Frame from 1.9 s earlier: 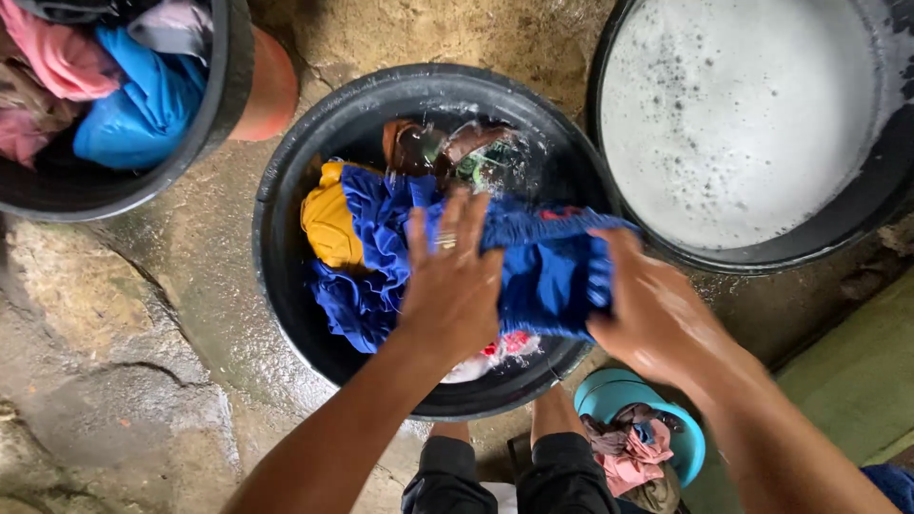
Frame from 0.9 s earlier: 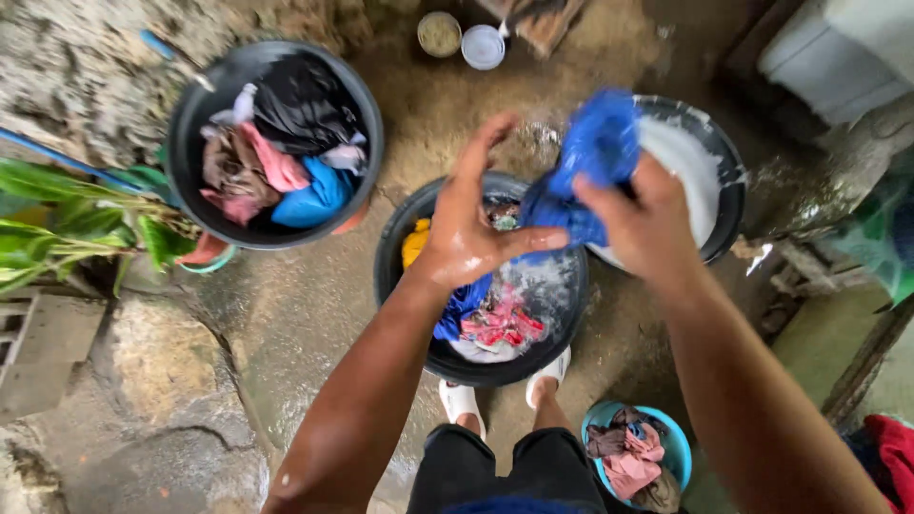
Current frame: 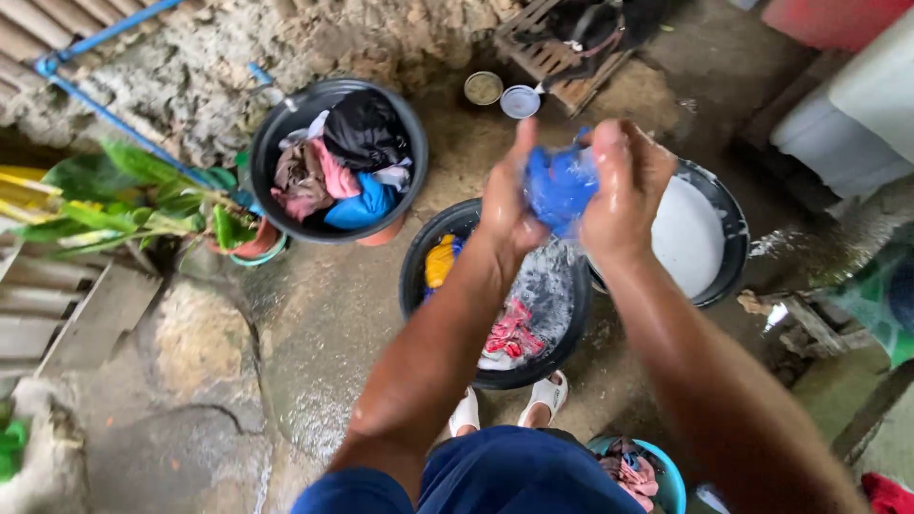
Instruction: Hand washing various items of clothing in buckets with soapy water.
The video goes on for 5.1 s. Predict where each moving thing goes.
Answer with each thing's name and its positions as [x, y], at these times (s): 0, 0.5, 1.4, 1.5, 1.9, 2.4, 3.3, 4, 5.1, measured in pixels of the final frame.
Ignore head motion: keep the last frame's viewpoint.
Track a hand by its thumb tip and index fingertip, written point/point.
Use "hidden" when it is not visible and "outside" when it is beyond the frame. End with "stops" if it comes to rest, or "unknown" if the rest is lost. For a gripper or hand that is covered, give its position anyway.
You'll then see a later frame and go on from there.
small blue shorts with elastic waistband: [560, 186] [498, 233] [417, 296] [382, 241] [296, 156] stops
brown and green patterned garment: [500, 243] [500, 243] [500, 243] [500, 243] [500, 243] [500, 243] [550, 303] [591, 243] [568, 172]
left hand: [516, 121]/[552, 143] [621, 164]/[621, 211] [327, 295]/[349, 313] [317, 297]/[336, 308] [381, 299]/[388, 312] [476, 333]/[475, 342] [521, 308]/[526, 288] [616, 221]/[613, 198] [581, 145]/[566, 165]
right hand: [613, 135]/[588, 159] [487, 311]/[486, 293] [372, 265]/[371, 258] [342, 224]/[352, 219] [417, 295]/[418, 300] [526, 287]/[531, 276] [553, 308]/[551, 294] [631, 223]/[621, 226] [531, 220]/[531, 221]

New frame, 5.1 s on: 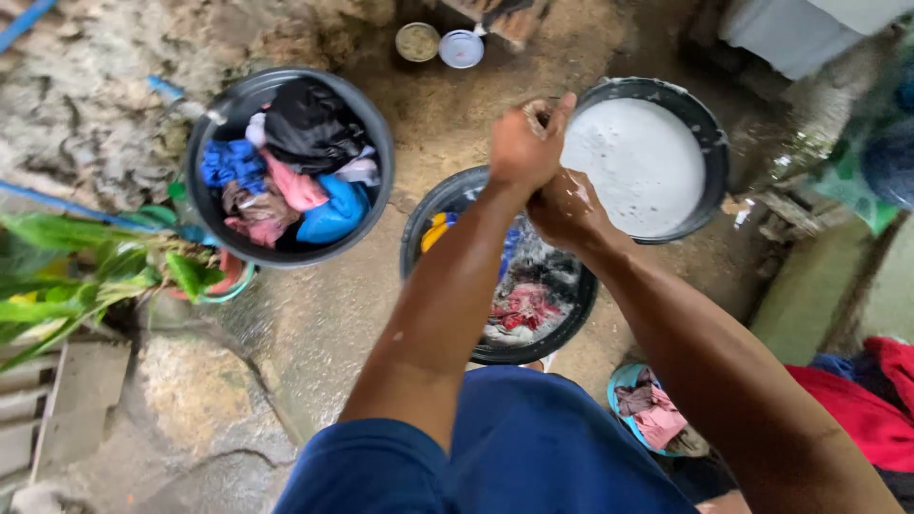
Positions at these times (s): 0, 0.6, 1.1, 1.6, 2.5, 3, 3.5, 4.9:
brown and green patterned garment: [540, 120] [444, 273] [258, 140] stops
large royal blue garment: [503, 254] [503, 254] [503, 254] [481, 274] [527, 254] [509, 264] [550, 247] [643, 81]
left hand: [573, 96]/[556, 122] [358, 304]/[361, 315] [378, 324]/[380, 322] [443, 322]/[433, 314] [492, 233]/[486, 225] [497, 255]/[499, 245] [508, 230]/[515, 215] [589, 163]/[582, 103]
right hand: [529, 193]/[529, 193] [402, 279]/[410, 280] [449, 195]/[455, 205] [456, 314]/[466, 310] [582, 248]/[581, 235] [527, 269]/[535, 250] [583, 268]/[592, 233] [699, 68]/[706, 46]

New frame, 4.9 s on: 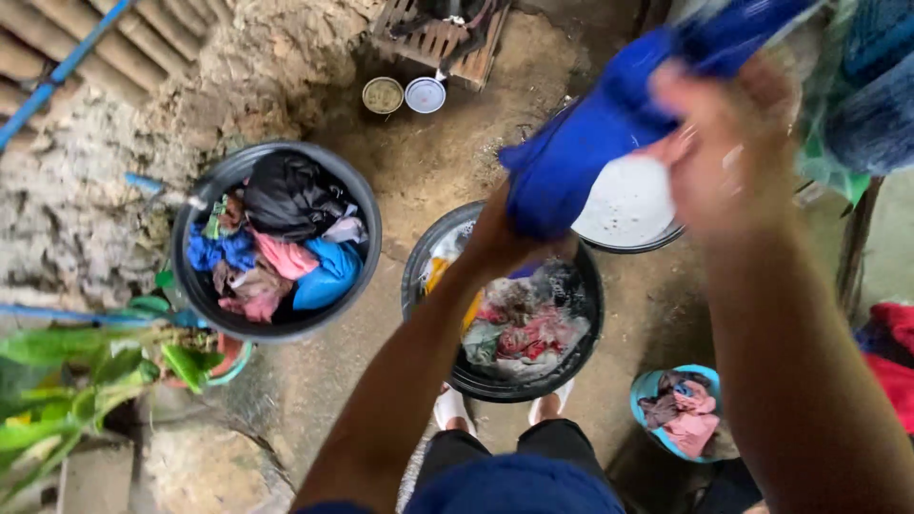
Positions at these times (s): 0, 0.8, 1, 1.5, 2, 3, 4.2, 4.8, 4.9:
large royal blue garment: [607, 121] [542, 175] [552, 164] [590, 213] [526, 228] [248, 211] stops
yellow shorts with black waistband: [446, 283] [446, 283] [446, 283] [446, 283] [446, 283] [446, 283] [519, 224] [522, 284] [516, 291]
left hand: [567, 219]/[547, 158] [494, 150]/[513, 111] [496, 97]/[556, 102] [645, 218]/[630, 214] [553, 211]/[543, 198] [312, 391]/[343, 391] [465, 253]/[450, 232] [515, 229]/[507, 214] [499, 229]/[490, 221]
right hand: [665, 109]/[668, 85] [611, 123]/[569, 120] [626, 124]/[603, 145] [483, 284]/[476, 253] [462, 313]/[461, 293] [334, 216]/[362, 223] [519, 205]/[512, 190] [525, 213]/[508, 212] [522, 252]/[516, 233]

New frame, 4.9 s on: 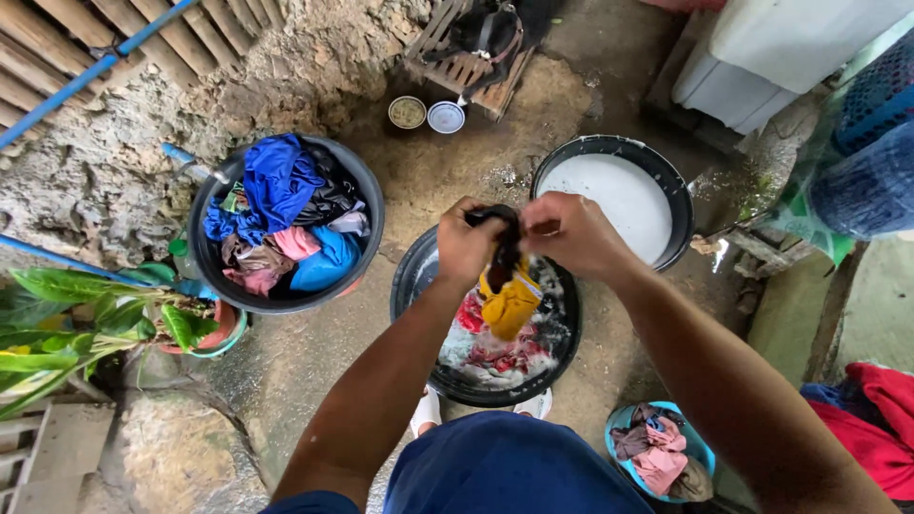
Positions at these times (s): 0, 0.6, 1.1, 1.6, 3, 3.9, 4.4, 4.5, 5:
yellow shorts with black waistband: [508, 286] [489, 234] [473, 255] [452, 248] [472, 301] [478, 288] [581, 212] [573, 212] [484, 286]
left hand: [502, 223]/[495, 215] [446, 221]/[430, 198] [469, 192]/[478, 177] [444, 211]/[433, 172] [439, 335]/[460, 300] [436, 299]/[440, 268] [450, 262]/[455, 212] [453, 258]/[453, 217] [456, 297]/[452, 275]
right hand: [518, 243]/[516, 226] [519, 167]/[516, 178] [495, 211]/[499, 209] [464, 182]/[450, 155] [507, 287]/[484, 262] [504, 288]/[489, 253] unknown

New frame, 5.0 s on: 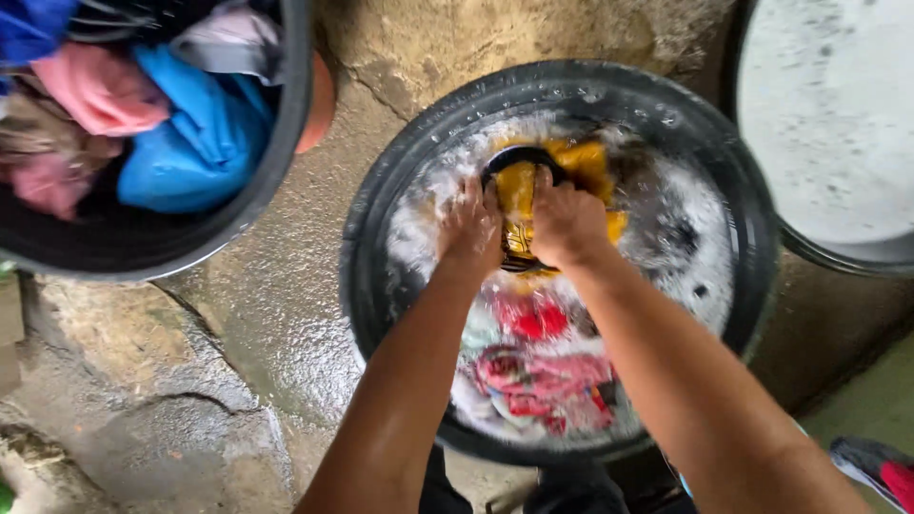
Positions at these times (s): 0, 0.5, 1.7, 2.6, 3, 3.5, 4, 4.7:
yellow shorts with black waistband: [543, 200] [574, 235] hidden outside outside outside [905, 434] [404, 296]
left hand: [489, 233]/[486, 183] [498, 276]/[521, 207] unknown
right hand: [557, 238]/[551, 199] [656, 295]/[654, 207] unknown

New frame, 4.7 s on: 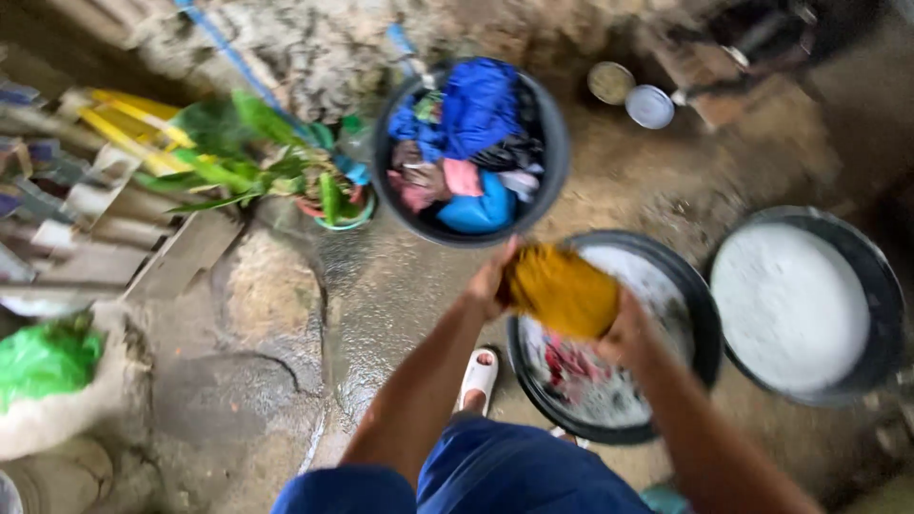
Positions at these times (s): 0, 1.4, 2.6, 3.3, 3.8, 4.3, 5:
yellow shorts with black waistband: [561, 288] [472, 130] stops
plain red garment: hidden [626, 331] [880, 332] outside outside outside [773, 315]
left hand: [511, 237]/[538, 252] [601, 354]/[587, 339] [829, 257]/[800, 240] outside outside [842, 237]/[891, 143] [679, 296]/[715, 287]
right hand: [623, 245]/[591, 242] [633, 362]/[637, 347] outside outside outside outside [816, 341]/[878, 291]

